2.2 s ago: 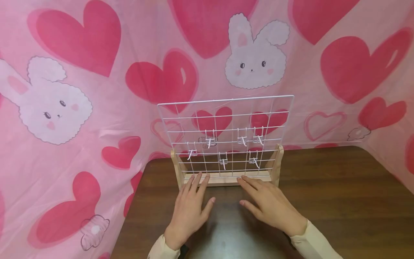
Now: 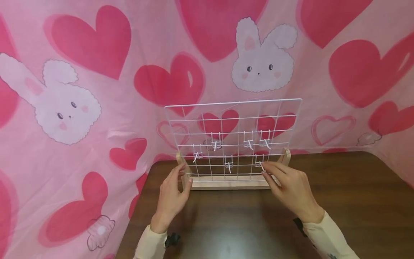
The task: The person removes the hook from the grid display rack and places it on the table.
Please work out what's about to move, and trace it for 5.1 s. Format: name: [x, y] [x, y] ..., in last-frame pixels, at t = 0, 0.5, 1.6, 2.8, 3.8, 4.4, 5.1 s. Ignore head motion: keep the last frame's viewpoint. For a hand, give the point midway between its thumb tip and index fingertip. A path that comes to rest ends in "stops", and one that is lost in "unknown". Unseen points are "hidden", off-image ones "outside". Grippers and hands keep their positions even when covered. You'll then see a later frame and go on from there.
left hand: [189, 173] [183, 170] [177, 162] [178, 153] stops
right hand: [264, 170] [269, 166] [274, 154] [268, 149] [267, 146] [268, 144] [269, 142]

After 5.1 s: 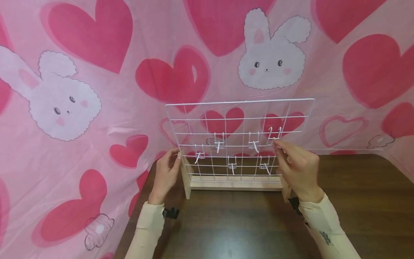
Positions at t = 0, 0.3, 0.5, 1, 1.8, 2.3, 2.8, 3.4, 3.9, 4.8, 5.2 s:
white wire hook: [274, 137] [276, 137] [275, 139] [271, 147] [272, 159] [271, 166] [270, 173] [270, 175] [270, 176] [273, 184] [273, 190]
right hand: [276, 145] [279, 147] [278, 150] [273, 158] [274, 170] [274, 176] [273, 183] [272, 185] [273, 188] [274, 194] [276, 195]

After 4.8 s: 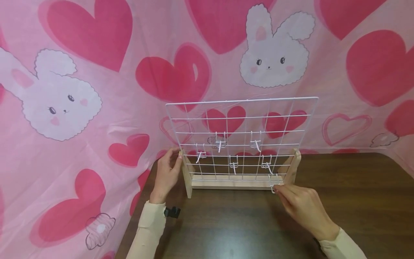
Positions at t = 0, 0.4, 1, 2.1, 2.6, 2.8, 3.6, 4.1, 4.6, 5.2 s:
white wire hook: [276, 184] [276, 191] [276, 196] [276, 199] [275, 199] [274, 198] [274, 199] [274, 199] [270, 203] [270, 203]
right hand: [277, 194] [278, 195] [280, 200] [282, 205] [276, 210] [276, 211] [276, 213] [274, 215] [261, 211] [260, 205]

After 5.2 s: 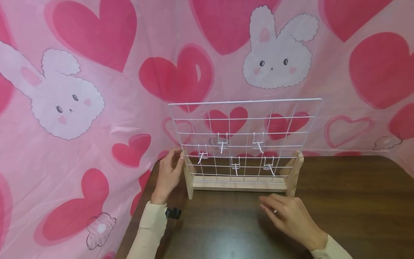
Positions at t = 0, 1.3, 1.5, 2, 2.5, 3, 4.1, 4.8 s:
right hand: [262, 207] [263, 181] [264, 177] [267, 167] [263, 158] [260, 151] [260, 147] [259, 147]

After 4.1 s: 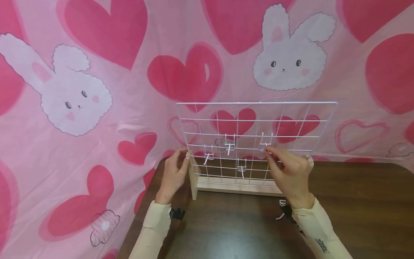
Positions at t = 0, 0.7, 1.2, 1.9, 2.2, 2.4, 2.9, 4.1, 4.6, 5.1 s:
white wire hook: [266, 143] [266, 140] [266, 143] [265, 153] [263, 158] [264, 160] [262, 167] [261, 184] [262, 187] [265, 191]
right hand: [268, 150] [268, 150] [268, 155] [266, 165] [265, 169] [265, 172] [263, 178] [263, 194] [263, 198] [265, 200]

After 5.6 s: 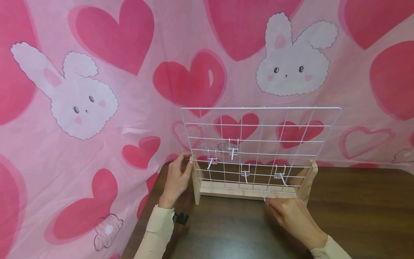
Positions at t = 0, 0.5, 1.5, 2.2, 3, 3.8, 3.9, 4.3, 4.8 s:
white wire hook: [267, 198] [266, 202] [265, 206] [266, 209] [267, 210] [267, 208] [267, 208] [267, 206] hidden
right hand: [269, 207] [270, 212] [271, 216] [268, 224] [268, 225] [266, 226] [266, 226] [263, 224] [256, 219]

